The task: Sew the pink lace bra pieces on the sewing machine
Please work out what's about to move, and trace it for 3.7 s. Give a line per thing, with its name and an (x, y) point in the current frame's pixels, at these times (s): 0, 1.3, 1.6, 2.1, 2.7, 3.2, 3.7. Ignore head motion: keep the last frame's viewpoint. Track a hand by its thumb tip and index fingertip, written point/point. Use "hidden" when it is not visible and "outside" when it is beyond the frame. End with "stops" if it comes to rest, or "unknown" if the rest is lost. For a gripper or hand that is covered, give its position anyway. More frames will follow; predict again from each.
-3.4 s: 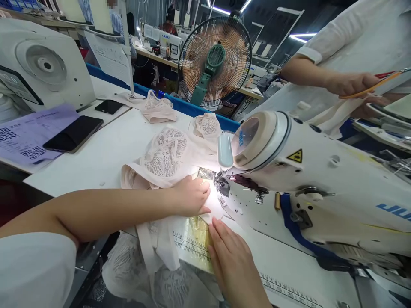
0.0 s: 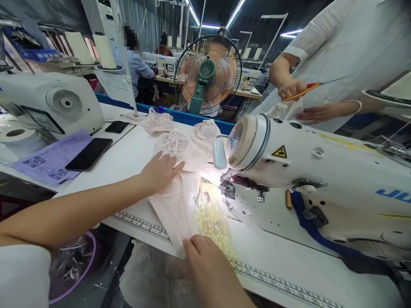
pink lace bra: (177, 178) (180, 171) (176, 170) (178, 170) (179, 168) (180, 166) (179, 165)
right hand: (192, 254)/(180, 247) (194, 208)/(192, 210) (197, 213)/(188, 211) (201, 236)/(195, 220) (211, 233)/(208, 218) (212, 226)/(208, 213) (211, 226)/(208, 212)

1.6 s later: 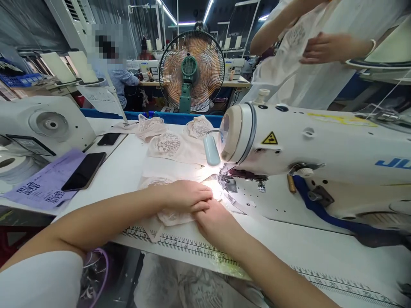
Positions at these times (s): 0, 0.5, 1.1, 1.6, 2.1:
left hand: (209, 207)/(209, 207) (214, 208)/(209, 200) (213, 205)/(211, 197) (214, 199)/(211, 192) (214, 200)/(211, 192)
right hand: (200, 214)/(192, 213) (208, 238)/(199, 222) (217, 233)/(213, 218) (217, 225)/(212, 213) (217, 225)/(212, 211)

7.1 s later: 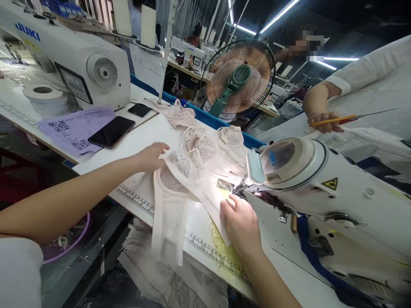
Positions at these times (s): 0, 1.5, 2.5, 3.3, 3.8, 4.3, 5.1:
pink lace bra: (186, 178) (184, 181) (194, 175) (201, 174) (193, 182) (195, 199) (197, 176)
left hand: (168, 160)/(174, 152) (235, 211)/(227, 195) (224, 206)/(230, 209) (225, 193)/(228, 193) (197, 175)/(205, 171) (184, 165)/(182, 169) (236, 178)/(235, 178)

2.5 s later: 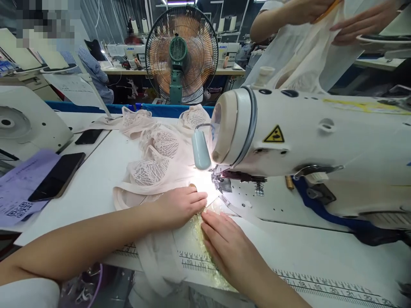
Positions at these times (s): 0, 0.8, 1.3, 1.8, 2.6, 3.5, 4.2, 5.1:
pink lace bra: (154, 188) (162, 183) (162, 192) (164, 210) (169, 182) (161, 177) stops
left hand: (198, 206)/(208, 205) (198, 189)/(205, 186) (163, 183)/(172, 175) (133, 184)/(136, 189) (205, 167)/(205, 167) (206, 200)/(200, 193) (209, 199)/(202, 191) (209, 209)/(207, 208)
right hand: (210, 236)/(201, 227) (212, 234)/(202, 227) (178, 270)/(176, 264) (227, 224)/(216, 222) (186, 228)/(181, 209) (208, 241)/(209, 217) (207, 236)/(208, 210) (208, 230)/(208, 204)

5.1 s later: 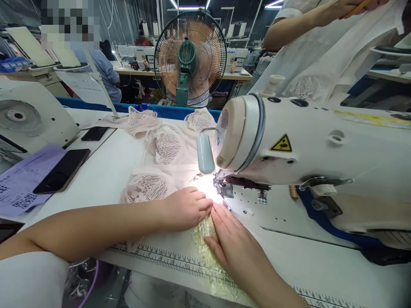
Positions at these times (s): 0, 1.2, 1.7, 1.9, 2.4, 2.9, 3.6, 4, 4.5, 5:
pink lace bra: (162, 175) (174, 162) (174, 133) stops
pink lace bra: (164, 293) (164, 293) outside outside (149, 195) (153, 195) (157, 191) (158, 189) stops
left hand: (209, 213)/(208, 212) (152, 194)/(155, 178) outside/(166, 299) outside/(175, 299) (103, 203)/(116, 190) (200, 212)/(199, 206) (208, 207)/(209, 196) (199, 212)/(203, 211) (195, 204)/(200, 207) (193, 197)/(203, 200)
right hand: (207, 234)/(209, 208) (220, 287)/(218, 292) outside unknown

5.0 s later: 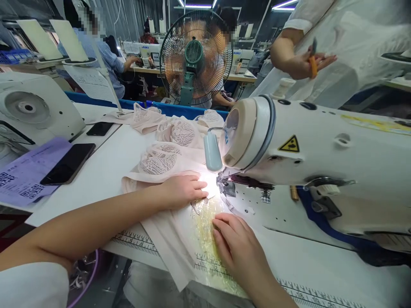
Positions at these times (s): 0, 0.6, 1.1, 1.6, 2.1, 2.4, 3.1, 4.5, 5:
pink lace bra: (164, 184) (169, 181) (165, 182) (160, 215) (166, 191) (165, 190) (162, 184) (166, 179) (164, 175)
left hand: (197, 194)/(206, 198) (198, 186)/(206, 186) (140, 178)/(157, 169) (139, 186)/(139, 186) (203, 179)/(201, 175) unknown
right hand: (218, 229)/(211, 226) (206, 246)/(201, 235) (186, 250)/(182, 253) (252, 251)/(254, 263) (208, 218)/(203, 217) (200, 223)/(187, 211) (208, 243)/(205, 223) (212, 238)/(210, 218) (211, 235)/(210, 214)

